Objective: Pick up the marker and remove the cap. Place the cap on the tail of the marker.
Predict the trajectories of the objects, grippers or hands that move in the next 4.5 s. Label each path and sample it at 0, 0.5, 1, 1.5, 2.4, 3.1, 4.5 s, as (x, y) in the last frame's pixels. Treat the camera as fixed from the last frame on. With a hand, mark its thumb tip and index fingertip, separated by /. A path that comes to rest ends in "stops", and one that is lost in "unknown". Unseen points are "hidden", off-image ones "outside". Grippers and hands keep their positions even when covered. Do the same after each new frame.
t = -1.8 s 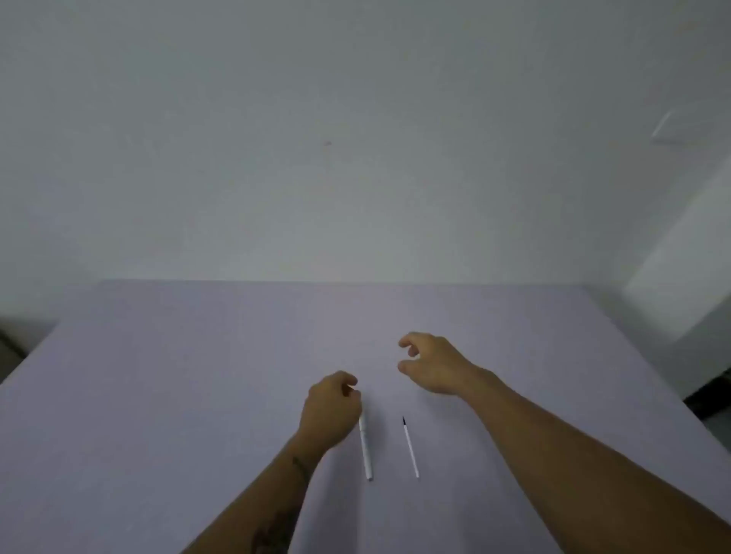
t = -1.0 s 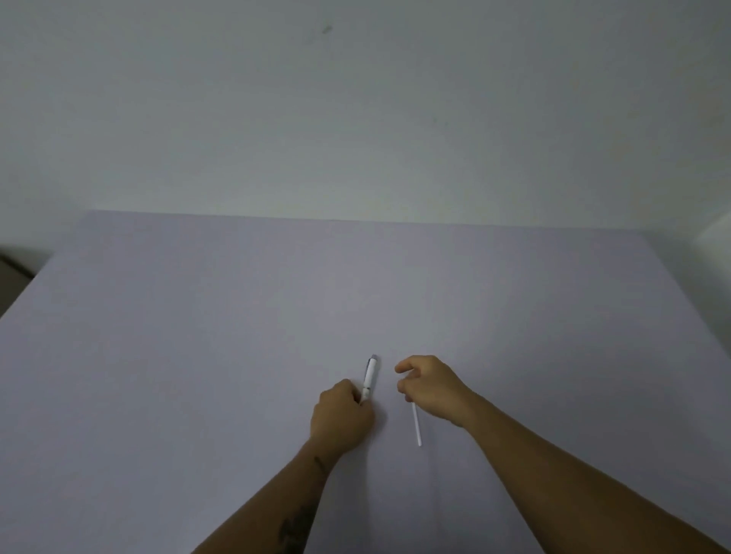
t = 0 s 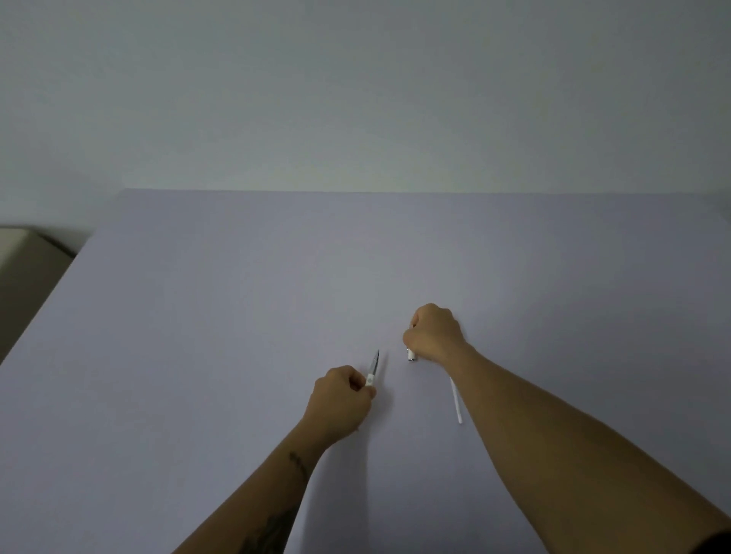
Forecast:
white pen barrel: (369, 385) (368, 381) (394, 374) (408, 385) (404, 407) (399, 421) (393, 412)
silver pen tip section: (375, 362) (374, 358) (402, 354) (422, 359) (423, 367) (420, 368) (417, 359)
left hand: (370, 383)/(367, 390) (369, 381)/(366, 387) (399, 374)/(391, 375) (406, 379)/(406, 388) (408, 390)/(411, 398) (404, 393)/(408, 403) (406, 387)/(404, 393)
right hand: (419, 340)/(413, 341) (416, 330)/(414, 332) (402, 349)/(401, 358) (422, 352)/(412, 361) (426, 368)/(409, 367) (417, 365)/(408, 365) (416, 358)/(406, 357)

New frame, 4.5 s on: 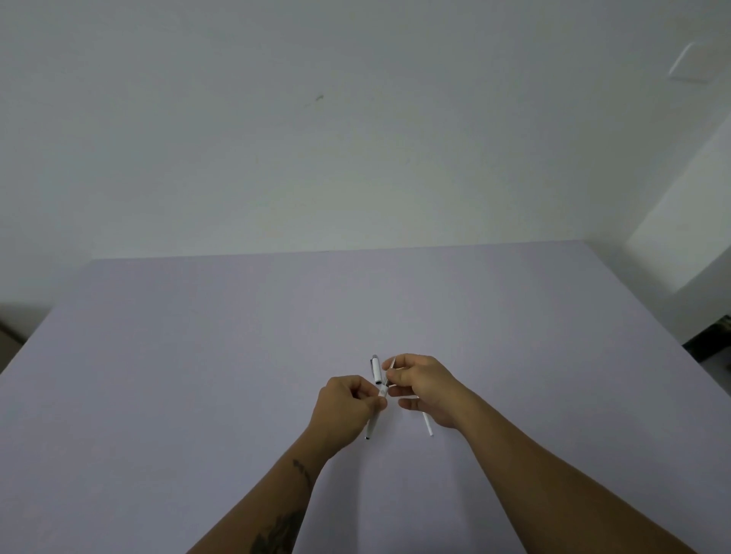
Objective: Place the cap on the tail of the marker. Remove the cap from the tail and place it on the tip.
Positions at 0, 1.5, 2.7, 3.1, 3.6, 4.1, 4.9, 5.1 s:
white pen barrel: (376, 414) (374, 416) (371, 419) (374, 419) (376, 421) (373, 424) (356, 424) (351, 427)
clear pen refill with dark ink: hidden hidden hidden hidden hidden (387, 391) (362, 388) (357, 391)
left hand: (383, 398)/(382, 402) (380, 399)/(379, 403) (378, 404)/(378, 409) (379, 404)/(381, 408) (382, 407)/(384, 410) (378, 412)/(380, 414) (357, 412)/(358, 417) (352, 414)/(353, 420)
right hand: (388, 372)/(380, 372) (385, 375)/(379, 376) (382, 383)/(379, 382) (385, 382)/(380, 384) (387, 384)/(382, 383) (395, 377)/(387, 378) (395, 387)/(397, 371) (393, 384)/(397, 371)

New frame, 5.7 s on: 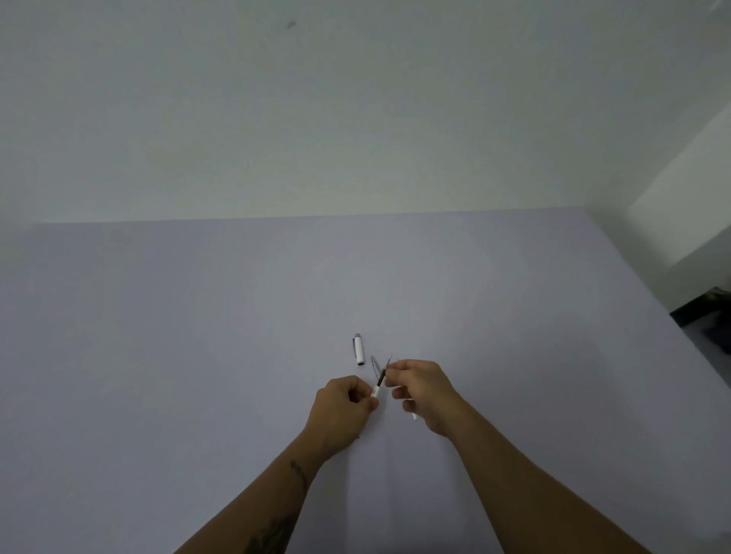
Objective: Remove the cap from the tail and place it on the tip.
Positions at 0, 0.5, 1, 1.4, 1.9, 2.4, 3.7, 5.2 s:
white pen barrel: (370, 408) (381, 408) (380, 408) (383, 393) (355, 403) (352, 401) (338, 395) (347, 392)
silver pen tip section: (376, 367) (376, 367) (376, 367) (376, 367) (376, 367) (376, 367) (376, 367) (360, 360)
clear pen refill with dark ink: (382, 378) (426, 362) (427, 385) (422, 373) (417, 359) hidden hidden hidden
white pen refill: (413, 415) (413, 415) (413, 415) (413, 415) (397, 375) (373, 355) (340, 363) hidden
left hand: (374, 395)/(374, 399) (383, 397)/(384, 402) (380, 394)/(384, 400) (380, 391)/(385, 396) (350, 412)/(360, 406) (347, 412)/(358, 404) (342, 392)/(341, 385) (346, 396)/(350, 391)
right hand: (389, 374)/(383, 376) (427, 346)/(421, 354) (423, 369)/(427, 371) (414, 380)/(417, 381) (402, 395)/(401, 389) (383, 352)/(377, 362) (387, 356)/(378, 349) (364, 361)/(358, 356)

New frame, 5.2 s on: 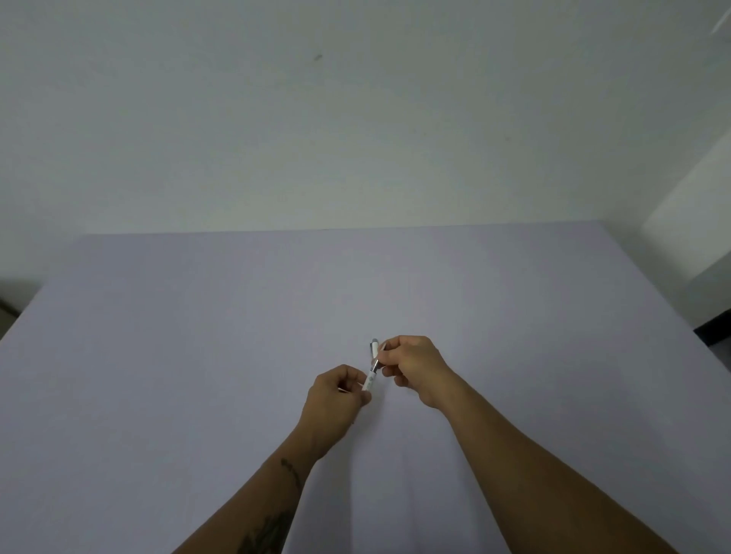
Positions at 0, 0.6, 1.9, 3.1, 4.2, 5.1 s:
white pen barrel: (365, 390) (365, 393) (361, 388) (378, 385) (377, 407) (372, 409)
silver pen tip section: (378, 360) (382, 369) (379, 369) (394, 347) (390, 371) (382, 366)
left hand: (365, 393)/(369, 388) (361, 397)/(368, 393) (357, 395)/(363, 390) (382, 382)/(389, 377) (381, 406)/(384, 398) (373, 405)/(378, 397)
right hand: (382, 360)/(377, 356) (386, 368)/(383, 371) (381, 367)/(379, 370) (386, 343)/(394, 353) (387, 359)/(384, 370) (379, 363)/(378, 366)

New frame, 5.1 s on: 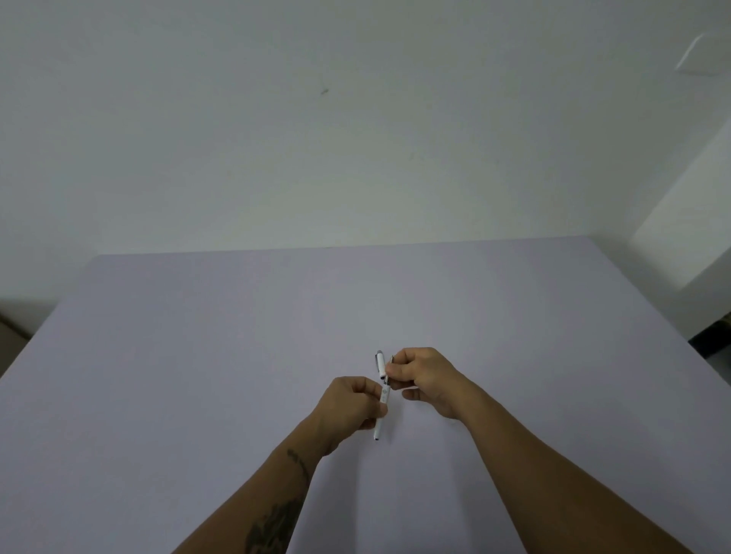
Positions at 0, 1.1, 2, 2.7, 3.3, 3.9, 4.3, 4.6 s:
white pen barrel: (380, 414) (380, 404) (380, 406) (380, 406) (382, 392) (381, 378) (376, 373) (373, 372)
silver pen tip section: (389, 372) (393, 367) (396, 368) (396, 369) (393, 367) (391, 358) (383, 354) (382, 352)
left hand: (381, 410)/(386, 402) (382, 402)/(385, 396) (384, 403)/(386, 397) (382, 404)/(386, 398) (381, 401)/(384, 394) (378, 385)/(384, 378) (375, 381)/(376, 375) (370, 381)/(373, 373)
right hand: (386, 370)/(386, 372) (384, 369)/(389, 372) (388, 366)/(390, 373) (389, 368)/(389, 375) (385, 366)/(394, 373) (385, 357)/(398, 362) (378, 352)/(373, 355) (373, 352)/(382, 356)

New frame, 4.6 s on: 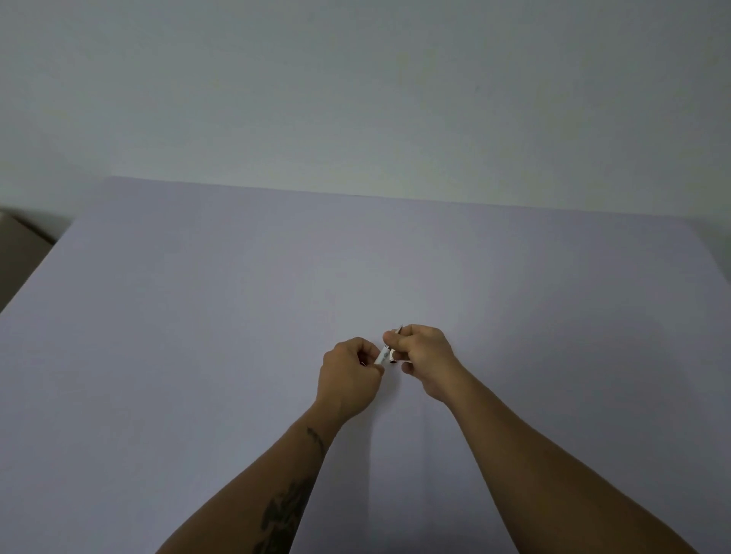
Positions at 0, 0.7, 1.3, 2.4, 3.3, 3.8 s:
white pen barrel: (380, 361) (378, 358) (373, 360) (359, 382) (387, 388) (427, 397)
white pen cap with clip: (393, 354) (393, 354) (393, 354) (393, 328) (405, 354) (428, 350)
silver pen tip section: (394, 339) (391, 335) (386, 335) (369, 356) hidden hidden
left hand: (376, 370)/(381, 362) (371, 366)/(376, 360) (366, 367)/(373, 363) (356, 388)/(362, 384) (387, 395)/(390, 390) (379, 402)/(374, 358)
right hand: (384, 337)/(394, 346) (380, 338)/(389, 347) (381, 334)/(380, 342) (395, 321)/(387, 325) (402, 359)/(397, 361) (432, 372)/(421, 369)

